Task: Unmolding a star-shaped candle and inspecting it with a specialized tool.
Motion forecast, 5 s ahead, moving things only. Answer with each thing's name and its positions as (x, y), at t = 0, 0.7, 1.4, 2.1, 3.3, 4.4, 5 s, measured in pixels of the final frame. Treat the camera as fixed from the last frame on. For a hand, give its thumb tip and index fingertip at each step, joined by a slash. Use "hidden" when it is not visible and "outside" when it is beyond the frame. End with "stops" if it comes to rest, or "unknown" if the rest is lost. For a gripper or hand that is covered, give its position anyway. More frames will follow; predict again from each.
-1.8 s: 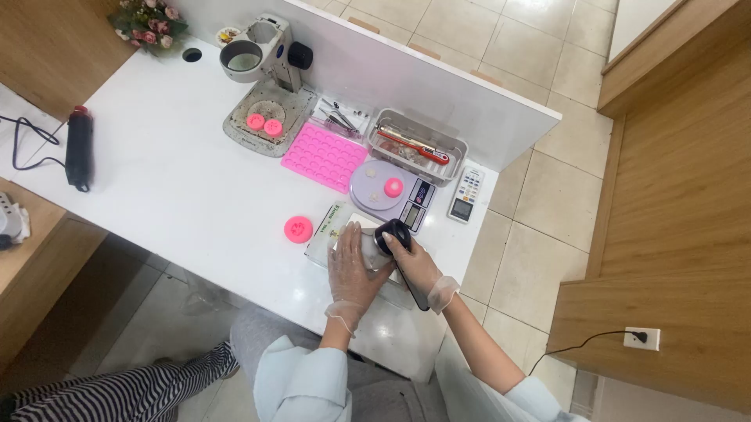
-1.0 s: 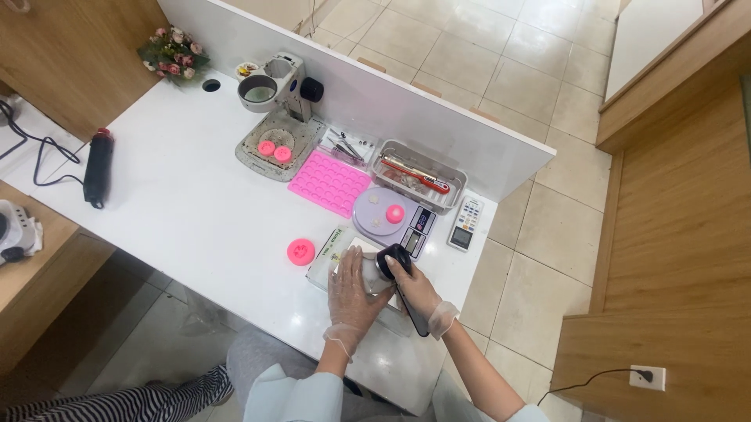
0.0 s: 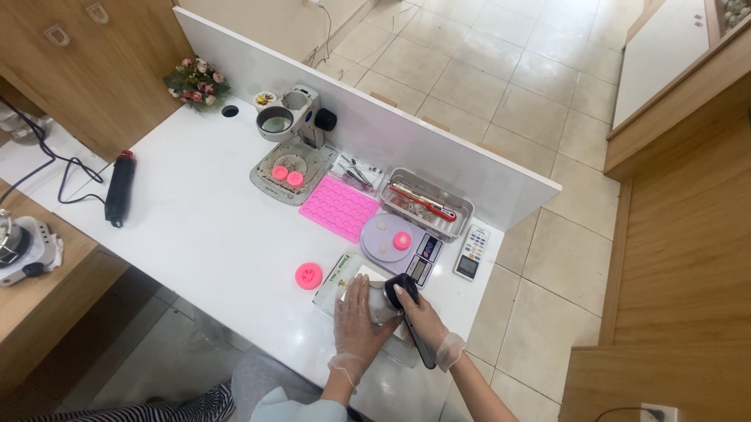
black handheld tool: (410, 315) (409, 314) (409, 313) (427, 321) (412, 322) stops
right hand: (399, 288)/(395, 303) (398, 287)/(395, 306) (401, 286)/(397, 305) (430, 287)/(411, 318) (403, 295)/(401, 310) (394, 294)/(400, 298) (398, 294)/(400, 302)

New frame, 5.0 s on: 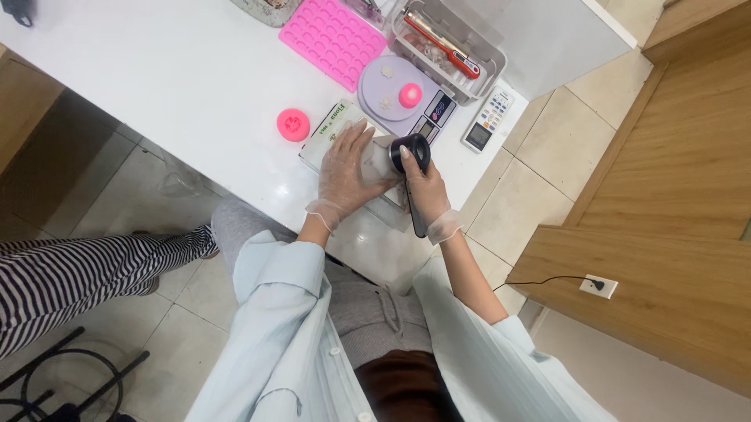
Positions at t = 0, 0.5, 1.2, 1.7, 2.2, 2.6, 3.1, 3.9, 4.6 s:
black handheld tool: (412, 179) (408, 180) (408, 176) (407, 175) (405, 174) (400, 172) (401, 173) (401, 167) (396, 153)
gray star-shaped candle mold: (377, 162) (376, 161) (377, 159) (376, 155) (374, 154) (369, 156) (371, 157) (372, 150) (371, 144)
left hand: (394, 183)/(368, 130) (393, 182)/(367, 128) (392, 179)/(368, 125) (391, 177)/(368, 123) (387, 176)/(366, 122) (385, 178)/(360, 123) (384, 177)/(361, 122) (383, 170)/(362, 114) (381, 162)/(370, 107)
right hand: (404, 151)/(402, 161) (402, 151)/(403, 161) (401, 147)/(403, 150) (400, 145)/(401, 149) (399, 144)/(402, 144) (394, 140)/(393, 150) (396, 144)/(391, 154) (399, 138)/(393, 142) (395, 132)/(387, 132)

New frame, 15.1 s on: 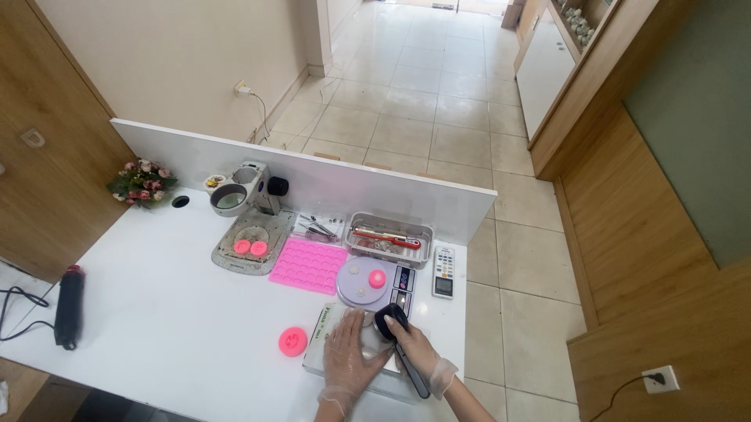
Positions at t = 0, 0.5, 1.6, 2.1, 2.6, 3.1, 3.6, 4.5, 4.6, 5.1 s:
left hand: (388, 353)/(359, 308) (390, 351)/(359, 310) (391, 354)/(360, 312) (391, 357)/(359, 313) (387, 372)/(375, 327) (390, 370)/(377, 331) (398, 372)/(380, 330) (396, 367)/(373, 324) stops
right hand: (390, 319)/(386, 334) (391, 318)/(389, 338) (392, 320)/(393, 341) (391, 319)/(393, 343) (397, 312)/(396, 344) (396, 312)/(400, 349) (387, 319)/(389, 341) stops

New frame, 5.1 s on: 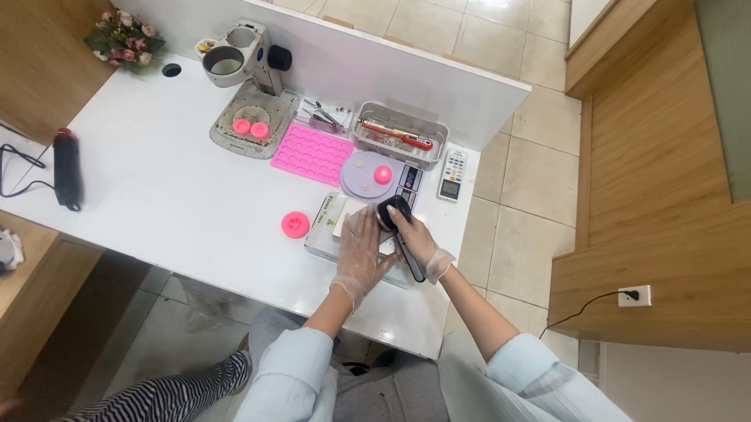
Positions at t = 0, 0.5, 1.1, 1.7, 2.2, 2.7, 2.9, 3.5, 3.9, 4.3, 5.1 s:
left hand: (394, 257)/(377, 213) (391, 245)/(377, 211) (389, 242)/(373, 211) (387, 244)/(364, 204) (386, 244)/(353, 202) (373, 227)/(363, 210) (383, 231)/(355, 204) (368, 218)/(356, 207) (376, 224)/(362, 219) (337, 204)/(326, 189) (290, 203)/(342, 172)

